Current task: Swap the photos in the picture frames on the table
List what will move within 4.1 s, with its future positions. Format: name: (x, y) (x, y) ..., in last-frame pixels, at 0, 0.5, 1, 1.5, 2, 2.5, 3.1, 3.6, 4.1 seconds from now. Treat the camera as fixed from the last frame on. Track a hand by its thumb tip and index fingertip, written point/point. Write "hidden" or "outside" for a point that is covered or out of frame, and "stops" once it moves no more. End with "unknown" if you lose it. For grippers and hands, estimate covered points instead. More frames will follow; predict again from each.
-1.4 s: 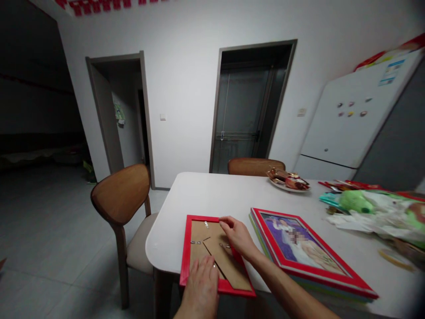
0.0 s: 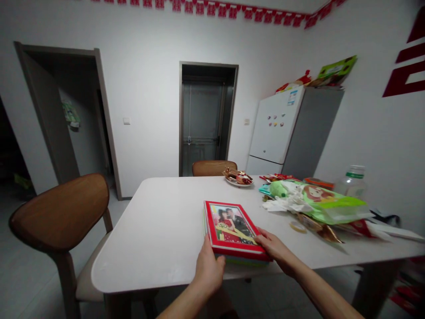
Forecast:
red picture frame: (232, 226) (182, 206) (176, 205) (166, 203) (166, 203) (174, 205) (167, 221) (173, 244) (177, 260)
photo of couple in red dress and dark suit: (232, 224) (182, 205) (179, 203) (175, 202) (170, 199) (176, 203) hidden hidden hidden
red picture frame: (238, 253) (182, 223) hidden hidden hidden (176, 203) stops
light blue picture frame: (202, 239) (181, 226) (169, 226) (135, 224) stops
green picture frame: (240, 261) (182, 231) (173, 231) (163, 231) (163, 231) (163, 231) (163, 231) (163, 231) hidden
left hand: (220, 258)/(210, 232) (167, 226)/(166, 211) (155, 214)/(150, 208) (173, 200)/(162, 178) (153, 193)/(165, 215) (162, 225)/(166, 232) (168, 244)/(165, 226) unknown
right hand: (255, 237)/(245, 228) (197, 212)/(192, 209) unknown

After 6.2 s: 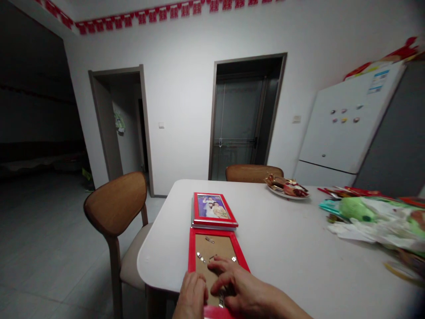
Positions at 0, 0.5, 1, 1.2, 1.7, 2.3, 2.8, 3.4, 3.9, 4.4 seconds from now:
red picture frame: (216, 263) (218, 268) (224, 263) (227, 270) (227, 264) (254, 257) (236, 264) (234, 268) (239, 269) (239, 269)
brown frame backing board: (216, 262) (216, 266) (218, 252) (203, 244) (189, 248) (169, 255) stops
photo of couple in red dress and dark suit: hidden hidden hidden hidden (225, 262) (230, 241) (194, 250) (199, 262) (193, 236) (237, 260)
left hand: outside/(209, 303) outside/(209, 303) (216, 300)/(209, 261) (194, 251)/(186, 233) unknown
right hand: (233, 303)/(213, 294) (221, 283)/(214, 264) (225, 258)/(219, 242) (212, 249)/(208, 236) (251, 266)/(248, 250) (249, 246)/(247, 222) (258, 262)/(250, 243) (242, 259)/(239, 246) (209, 236)/(207, 225) (248, 250)/(236, 235)

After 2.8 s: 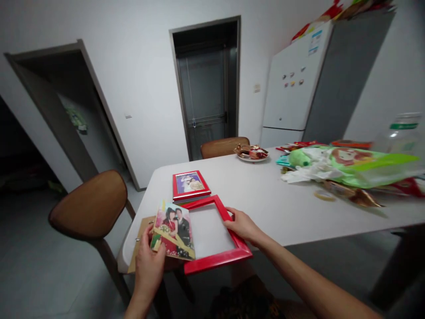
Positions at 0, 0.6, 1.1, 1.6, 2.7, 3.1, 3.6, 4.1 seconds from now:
brown frame backing board: (145, 244) (145, 244) (145, 244) (145, 244) (145, 244) (155, 243) (157, 236) (204, 229)
photo of couple in red dress and dark suit: (173, 230) (180, 239) (169, 219) (209, 227) (205, 231) (208, 230) (208, 230) hidden
left hand: (164, 240)/(155, 225) (166, 261)/(166, 242) (165, 237)/(166, 225) (188, 242)/(180, 228) (201, 261)/(203, 248) (142, 273)/(143, 250) (145, 259)/(148, 244) (203, 257)/(204, 241)
right hand: (227, 222)/(221, 209) (215, 224)/(212, 215) (180, 215)/(180, 205) (218, 216)/(209, 206) (213, 218)/(215, 214) (174, 245)/(173, 235) (164, 253)/(163, 228) (224, 240)/(214, 230)

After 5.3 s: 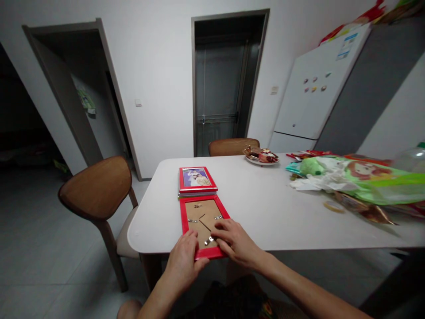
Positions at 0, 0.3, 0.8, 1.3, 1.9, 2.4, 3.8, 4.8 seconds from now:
red picture frame: (206, 225) (206, 226) (205, 227) (204, 229) (204, 229) (206, 231) (272, 212) (270, 213)
left hand: (206, 260)/(200, 237) (203, 260)/(199, 235) (201, 265)/(199, 241) (202, 269)/(199, 241) (202, 268)/(199, 239) (201, 271)/(198, 243) (268, 239)/(252, 208) (192, 202)/(190, 204)
right hand: (218, 239)/(211, 235) (212, 257)/(207, 249) (190, 222)/(190, 225) (188, 225)/(192, 231) (189, 226)/(191, 232) (195, 203)/(197, 200) (281, 204)/(275, 201) (196, 200)/(196, 196)

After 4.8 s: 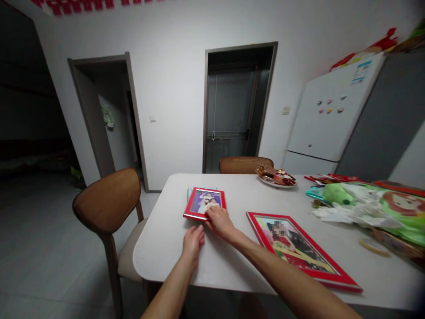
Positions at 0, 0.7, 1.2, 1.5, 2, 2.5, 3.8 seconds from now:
red picture frame: (206, 204) (222, 256) (220, 261) (218, 260) (215, 260) (217, 259) (220, 261)
brown frame backing board: hidden (222, 255) (220, 259) (217, 259) (214, 258) (216, 257) (217, 248)
left hand: (203, 224)/(201, 225) (234, 300)/(243, 275) (221, 314)/(224, 288) (211, 310)/(213, 290) (211, 309)/(211, 282) (209, 308)/(209, 272) (208, 285)/(202, 254)

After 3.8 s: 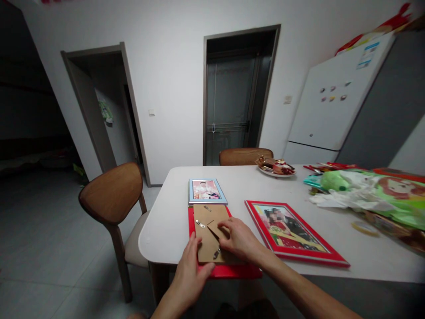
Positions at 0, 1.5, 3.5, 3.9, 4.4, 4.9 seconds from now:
brown frame backing board: (216, 232) (166, 239) (166, 239) (166, 239) (168, 238) (172, 235)
purple wedding photo with cream back: hidden (201, 210) (230, 237) (224, 236) (220, 237) (224, 238)
left hand: (208, 264)/(202, 238) (202, 239)/(206, 220) (212, 259)/(210, 237) (214, 266)/(215, 246) (184, 269)/(184, 242) (164, 254)/(165, 238)
right hand: (222, 239)/(216, 228) (233, 228)/(235, 210) unknown

